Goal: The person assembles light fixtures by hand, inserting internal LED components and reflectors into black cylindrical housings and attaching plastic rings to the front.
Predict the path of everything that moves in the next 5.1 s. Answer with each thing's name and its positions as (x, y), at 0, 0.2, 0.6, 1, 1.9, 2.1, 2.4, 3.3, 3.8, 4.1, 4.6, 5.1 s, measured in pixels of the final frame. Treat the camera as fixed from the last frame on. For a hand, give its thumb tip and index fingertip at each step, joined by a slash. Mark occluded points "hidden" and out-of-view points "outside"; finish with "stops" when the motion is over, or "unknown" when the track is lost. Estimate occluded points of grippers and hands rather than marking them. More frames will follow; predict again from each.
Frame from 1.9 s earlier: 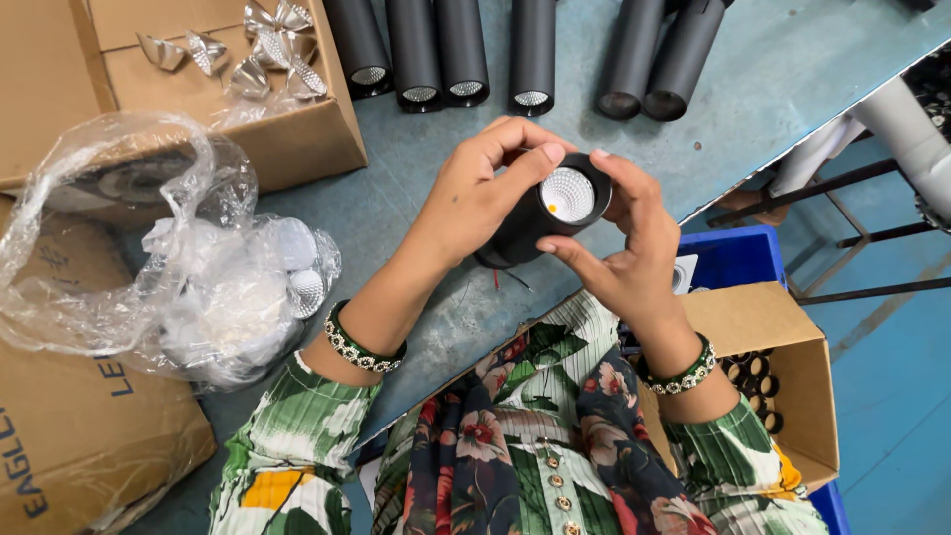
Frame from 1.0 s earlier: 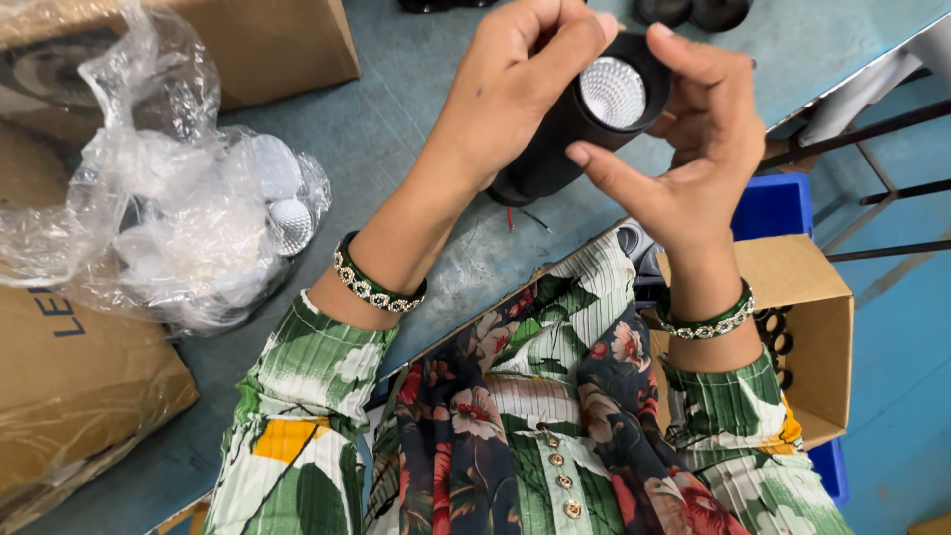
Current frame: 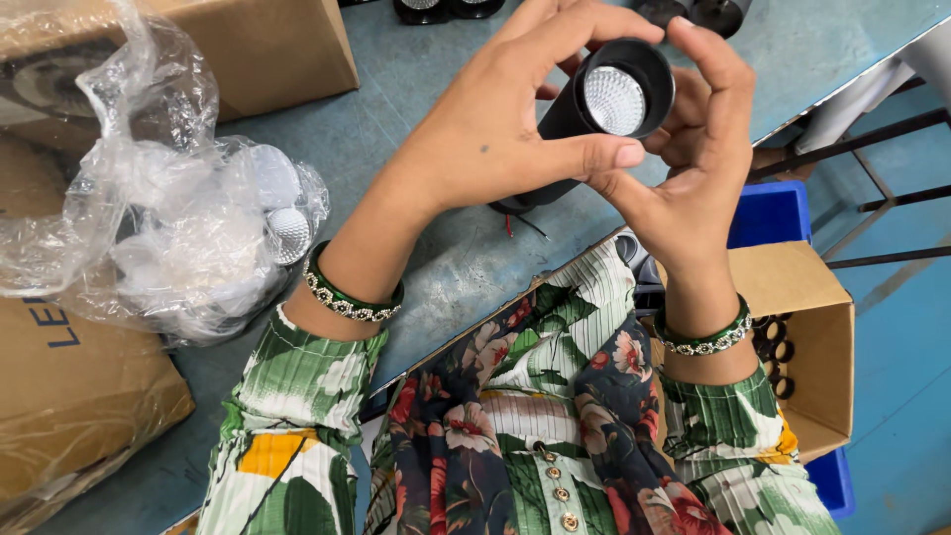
black cylindrical spotlight housing: (576, 134) (574, 133) (575, 139) (569, 142) (573, 142) (586, 144) (593, 150) (588, 142) (582, 141) (594, 146) (594, 146) (556, 139)
black plastic ring: (626, 89) (620, 90) (624, 91) (616, 94) (620, 104) (628, 112) (630, 122) (622, 111) (614, 114) (625, 128) (630, 128) (599, 99)
left hand: (620, 162)/(628, 48) (630, 158)/(632, 45) (614, 108)/(623, 43) (595, 43)/(611, 54) (590, 58)/(617, 60) (603, 75)/(631, 63) (608, 86)/(635, 73) (589, 91)/(605, 69) (583, 128)/(594, 63) (609, 201)/(596, 97) (603, 204)/(598, 114) (545, 171)/(577, 44)
right hand: (567, 153)/(682, 46) (567, 154)/(676, 53) (565, 165)/(660, 53) (561, 169)/(650, 51) (564, 173)/(669, 62) (565, 177)/(666, 101) (572, 181)/(633, 140) (575, 172)/(637, 120) (569, 177)/(624, 124) outside (665, 39)/outside (619, 188)/outside

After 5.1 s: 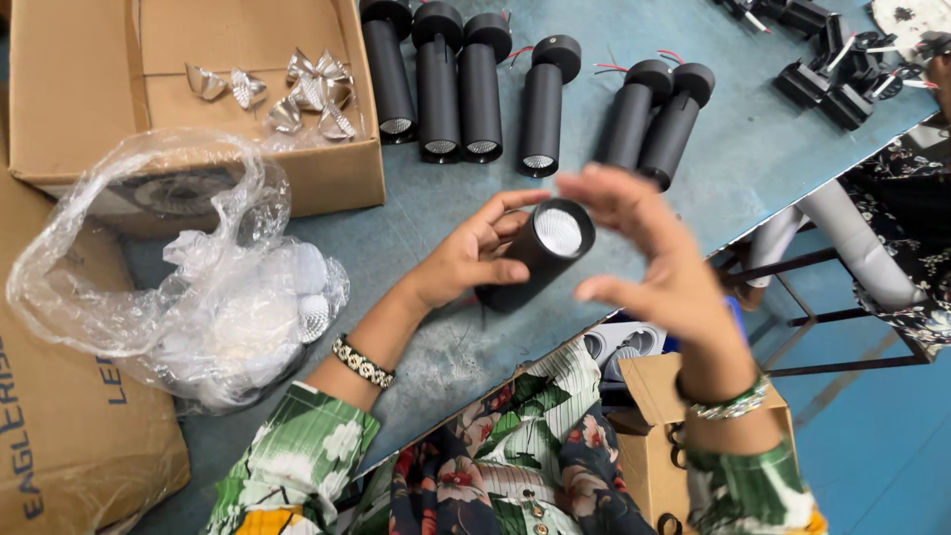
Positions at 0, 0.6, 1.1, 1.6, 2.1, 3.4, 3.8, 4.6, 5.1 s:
black cylindrical spotlight housing: (535, 256) (504, 271) (510, 274) (516, 268) (508, 268) (520, 280) (531, 276) (542, 287) (544, 288)
black plastic ring: (563, 229) (516, 248) (519, 259) (525, 258) (523, 242) (543, 268) (556, 263) (576, 259) (549, 217)
left hand: (528, 277)/(546, 194) (507, 214)/(527, 208) (513, 219)/(524, 216) (520, 218)/(534, 220) (531, 223)/(513, 203) (566, 300)/(564, 239) (582, 285)/(578, 230) (561, 287)/(558, 277) (535, 270)/(521, 244)
right hand: (578, 288)/(590, 171) (504, 291)/(540, 215) (486, 282)/(543, 232) (489, 283)/(550, 229) (491, 276)/(554, 215) (505, 309)/(514, 256) (519, 311)/(521, 244) (590, 299)/(547, 229) (602, 303)/(560, 231)

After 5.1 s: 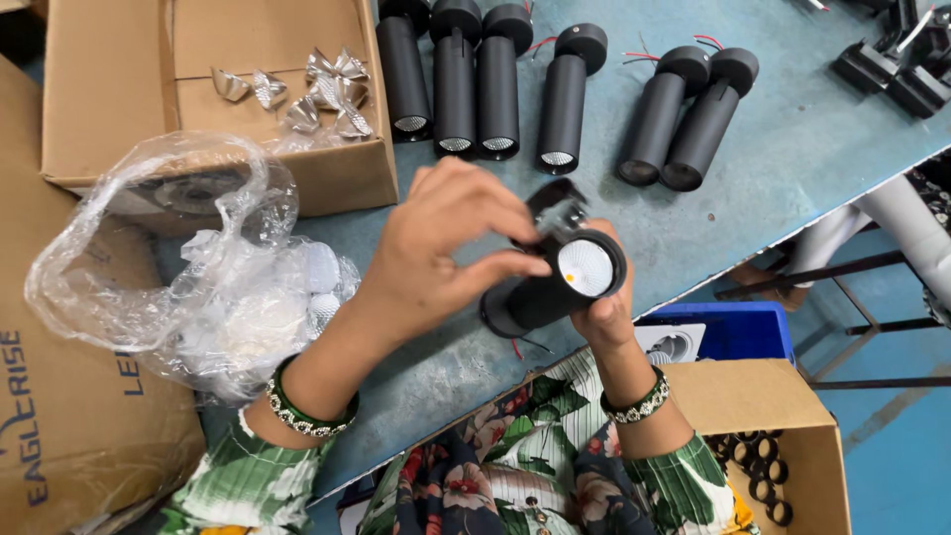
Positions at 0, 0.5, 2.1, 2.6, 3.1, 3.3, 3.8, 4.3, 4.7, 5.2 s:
black cylindrical spotlight housing: (553, 287) (553, 285) hidden hidden (525, 281) (525, 281) (562, 301) stops
black plastic ring: (554, 214) (519, 228) (476, 252) stops
black plastic ring: hidden hidden hidden (744, 465) (818, 418) (758, 367) (675, 368) (723, 342) (671, 299) (631, 276)
left hand: (533, 270)/(518, 243) (505, 251)/(511, 232) unknown
right hand: (607, 306)/(571, 228) (582, 326)/(593, 221) (697, 439)/(718, 436) (729, 449)/(760, 455) (843, 432)/(834, 400) (828, 393)/(778, 345) (716, 389)/(691, 338) (776, 349)/(706, 298) (737, 294)/(647, 262) (651, 320)/(638, 232)

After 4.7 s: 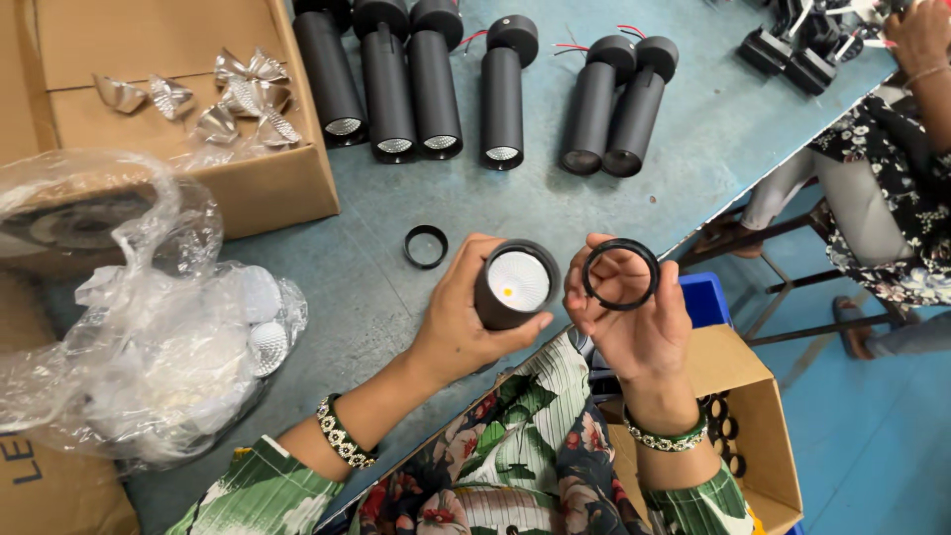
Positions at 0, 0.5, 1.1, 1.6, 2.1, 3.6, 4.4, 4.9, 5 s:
black cylindrical spotlight housing: (513, 288) (517, 285) (521, 290) (520, 288) (521, 287) (528, 310) stops
black plastic ring: (620, 275) (586, 258) (590, 233) (552, 241) (536, 259) (536, 300) stops
left hand: (545, 318)/(518, 251) (545, 317)/(519, 250) (536, 338)/(524, 264) (533, 337)/(522, 262) (531, 338)/(522, 261) (533, 356)/(532, 268) stops
right hand: (679, 263)/(594, 241) (609, 299)/(587, 212) (635, 245)/(584, 191) (584, 258)/(540, 206) (568, 281)/(522, 223) (555, 348)/(510, 270) (554, 346)/(517, 266) (562, 341)/(516, 266) (564, 341)/(515, 265)

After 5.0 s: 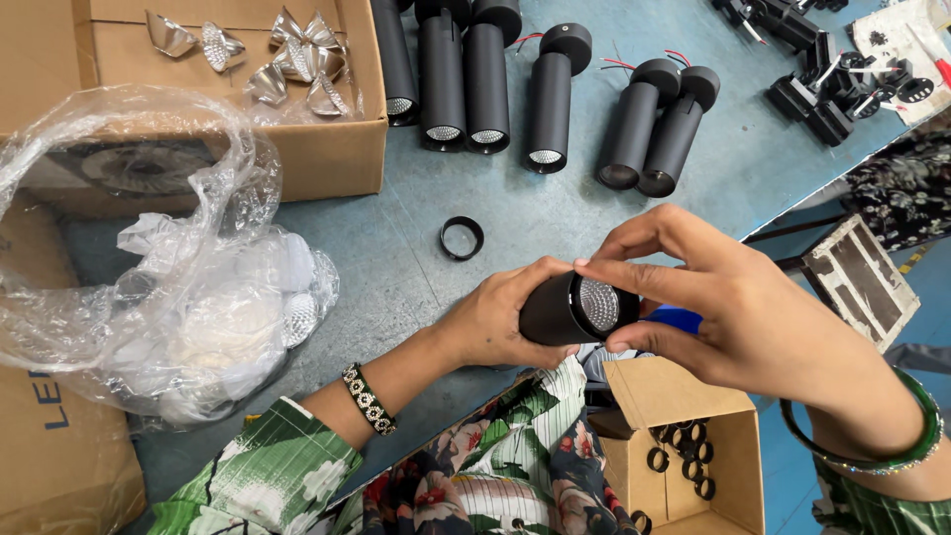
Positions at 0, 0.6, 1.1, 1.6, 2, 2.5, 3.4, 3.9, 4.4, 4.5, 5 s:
black cylindrical spotlight housing: (565, 311) (564, 309) (567, 315) (556, 340) (559, 327) (579, 304) (578, 309) (584, 314) (591, 317) stops
black plastic ring: (605, 303) (607, 303) (611, 309) (590, 338) (603, 300) (624, 281) (621, 292) (619, 301) stops
left hand: (570, 358)/(581, 272) (569, 357)/(583, 271) (567, 360)/(584, 274) (543, 390)/(585, 322) (544, 383)/(583, 304) (582, 364)/(598, 283) (581, 372)/(596, 289) (603, 377)/(593, 259) (628, 360)/(612, 272) (621, 357)/(608, 275) (615, 353)/(601, 285)
right hand: (623, 350)/(586, 269) (612, 357)/(588, 274) (624, 363)/(592, 276) (587, 405)/(568, 294) (554, 339)/(611, 263) (562, 318)/(619, 249) (565, 313)/(615, 254) (565, 346)/(644, 264) (550, 339)/(643, 274) (552, 330)/(645, 272) (558, 334)/(645, 276)

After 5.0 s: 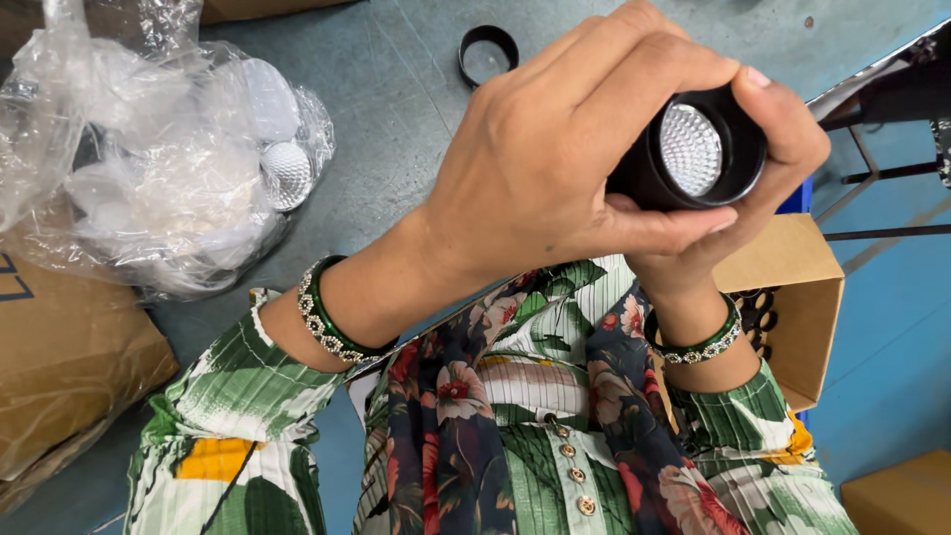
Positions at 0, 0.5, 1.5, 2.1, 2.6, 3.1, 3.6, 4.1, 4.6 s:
black cylindrical spotlight housing: (654, 166) (652, 162) (660, 175) (658, 168) (655, 99) (646, 89) (648, 81) (620, 148) (618, 187)
black plastic ring: (706, 146) (705, 142) (705, 155) (697, 149) (708, 64) (703, 44) (695, 30) (681, 100) (640, 181)
left hand: (690, 212)/(696, 88) (693, 227)/(691, 87) (723, 233)/(709, 91) (714, 203)/(690, 83) (703, 170)/(676, 5) (688, 161)/outside (701, 127)/outside (657, 64)/(677, 22) (625, 132)/(653, 116)
right hand: (602, 190)/(750, 103) (604, 183)/(757, 96) (638, 157)/(737, 123) (657, 143)/(732, 106) (591, 147)/(742, 32) (590, 123)/(727, 15) (593, 108)/(716, 7) (571, 169)/(716, 57) (559, 236)/(578, 142)

